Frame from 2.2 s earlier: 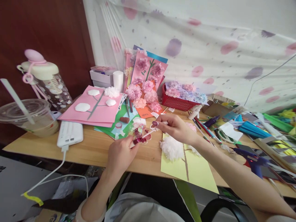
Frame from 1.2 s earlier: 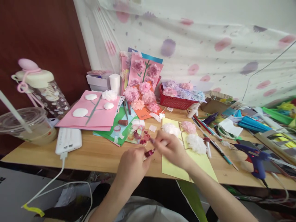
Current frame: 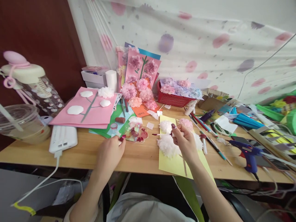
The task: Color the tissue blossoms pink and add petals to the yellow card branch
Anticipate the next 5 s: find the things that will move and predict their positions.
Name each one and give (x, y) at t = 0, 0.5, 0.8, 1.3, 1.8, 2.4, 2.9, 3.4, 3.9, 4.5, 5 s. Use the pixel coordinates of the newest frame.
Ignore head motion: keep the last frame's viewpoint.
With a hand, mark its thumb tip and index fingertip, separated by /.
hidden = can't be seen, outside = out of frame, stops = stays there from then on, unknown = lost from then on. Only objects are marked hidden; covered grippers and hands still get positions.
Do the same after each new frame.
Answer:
pale pink lip gloss tube: (120, 141) (124, 136) (124, 136) (124, 136) (124, 136) (124, 137) (124, 136) (124, 137) (123, 137) (129, 141) (134, 143)
lip gloss applicator wand with cap: (168, 134) (154, 135) (152, 136) (152, 138) (152, 138) (151, 141) (151, 141) (151, 142) (157, 130) (151, 128) (143, 138)
left hand: (122, 138)/(120, 146) (125, 134)/(122, 142) (125, 134)/(122, 141) (125, 134)/(122, 141) (125, 134)/(122, 141) (125, 134)/(122, 142) (124, 134)/(122, 142) (125, 134)/(122, 142) (125, 134)/(121, 142) (128, 139)/(127, 143) (136, 142)/(136, 146)
right hand: (174, 124)/(177, 135) (152, 127)/(157, 135) (150, 128)/(154, 135) (150, 134)/(154, 138) (150, 136)/(153, 139) (151, 142)/(153, 144) (151, 144)/(152, 146) (153, 145)/(153, 147) (158, 128)/(158, 131) (152, 123)/(154, 128) (139, 130)/(146, 138)

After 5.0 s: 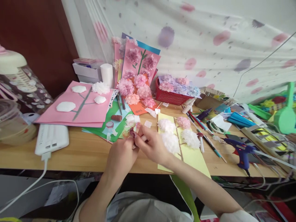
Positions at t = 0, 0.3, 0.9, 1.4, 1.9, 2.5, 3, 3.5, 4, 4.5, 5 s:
pale pink lip gloss tube: (132, 142) (135, 143) (116, 140) (122, 134) stops
lip gloss applicator wand with cap: (142, 138) (155, 129) (162, 129) (153, 134) (151, 134) (149, 136) (148, 135) (148, 137) (153, 141) (149, 144) (147, 141)
left hand: (133, 141)/(133, 145) (136, 141)/(136, 144) (120, 136)/(119, 143) (124, 132)/(119, 140) (123, 132)/(120, 138) stops
right hand: (138, 130)/(145, 138) (144, 128)/(151, 136) (164, 119)/(168, 128) (150, 125)/(155, 132) (147, 128)/(152, 134) (147, 135)/(152, 135) (146, 135)/(151, 135) (148, 136)/(151, 138) (153, 143)/(153, 143) (152, 146)/(150, 149) (152, 142)/(150, 148)

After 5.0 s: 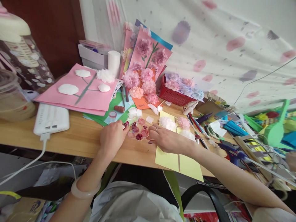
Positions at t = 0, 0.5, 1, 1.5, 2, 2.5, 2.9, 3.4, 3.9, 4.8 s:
pale pink lip gloss tube: (125, 126) (124, 125) (131, 131) (137, 135) (142, 136) (136, 132) (132, 130) (127, 127) stops
lip gloss applicator wand with cap: (148, 136) (155, 132) (158, 125) (159, 127) (161, 127) (153, 131) (151, 130) (161, 134) (154, 132) (151, 129)
left hand: (125, 125)/(121, 129) (126, 124)/(120, 129) (131, 130)/(129, 133) (137, 133)/(137, 134) (143, 136)/(143, 137) (142, 132)/(139, 134) (139, 134)/(137, 136) (130, 125)/(126, 128) (127, 124)/(123, 125) (126, 125)/(124, 125)
right hand: (153, 138)/(151, 143) (155, 132)/(154, 132) (162, 120)/(162, 124) (154, 124)/(159, 128) (153, 123)/(159, 132) (149, 122)/(154, 130) (149, 121)/(153, 129) (162, 127)/(165, 135) (155, 122)/(157, 132) (148, 117)/(153, 128)

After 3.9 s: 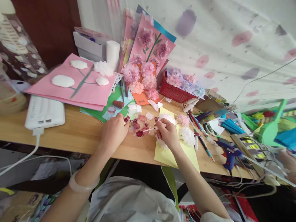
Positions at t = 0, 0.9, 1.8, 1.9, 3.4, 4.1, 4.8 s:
right hand: (155, 118)/(157, 129) (148, 113)/(153, 125) (151, 111)/(155, 122) (150, 113)/(155, 123) (155, 120)/(158, 124) (159, 129)/(156, 127) (156, 130)/(154, 129)

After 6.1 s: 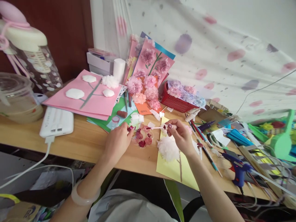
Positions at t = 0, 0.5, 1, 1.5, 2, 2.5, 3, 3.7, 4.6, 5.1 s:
pale pink lip gloss tube: (129, 130) (132, 132) (138, 139) (139, 141) (140, 144) (129, 130) (131, 129) stops
lip gloss applicator wand with cap: (163, 127) (159, 127) (156, 133) (149, 140) (154, 137) (161, 143) (159, 142) (156, 143) (157, 143) (161, 141)
left hand: (131, 128)/(128, 131) (133, 130)/(131, 137) (141, 136)/(139, 141) (140, 139)/(139, 143) (140, 141)/(139, 145) (134, 132)/(127, 130) (132, 129)/(127, 130) (127, 128)/(126, 130) (125, 130)/(125, 130) (125, 130)/(125, 130)
right hand: (169, 125)/(166, 126) (163, 125)/(161, 127) (153, 129)/(153, 136) (149, 133)/(153, 140) (153, 132)/(155, 139) (163, 141)/(164, 145) (159, 143)/(160, 143) (158, 144)/(158, 144) (161, 144)/(160, 145) (163, 140)/(162, 139)

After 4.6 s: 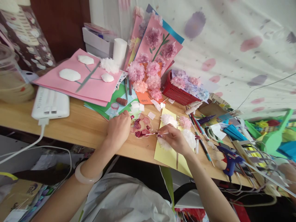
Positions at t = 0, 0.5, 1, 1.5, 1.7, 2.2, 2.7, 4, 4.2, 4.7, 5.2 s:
pale pink lip gloss tube: (132, 117) (132, 118) (132, 117) (132, 117) (132, 118) (130, 118) (141, 131) (156, 179) (158, 177) (166, 187) (169, 193)
lip gloss applicator wand with cap: (157, 133) (160, 131) (155, 129) (156, 130) (157, 130) (169, 123) (179, 137) (174, 182) (180, 182) (182, 195) (192, 202)
left hand: (124, 118)/(125, 118) (125, 118)/(125, 118) (125, 117)/(125, 118) (125, 117)/(125, 118) (125, 117)/(125, 118) (128, 117)/(125, 117) (142, 129)/(140, 135) (166, 180)/(158, 182) (167, 180)/(160, 178) (174, 193)/(171, 186) (179, 202)/(165, 199)
right hand: (160, 134)/(159, 135) (163, 129)/(162, 129) (155, 122)/(158, 129) (156, 124)/(160, 130) (157, 124)/(161, 130) (175, 120)/(173, 123) (183, 141)/(183, 137) (182, 179)/(172, 179) (188, 186)/(178, 181) (189, 182)/(182, 193) (192, 185)/(186, 202)

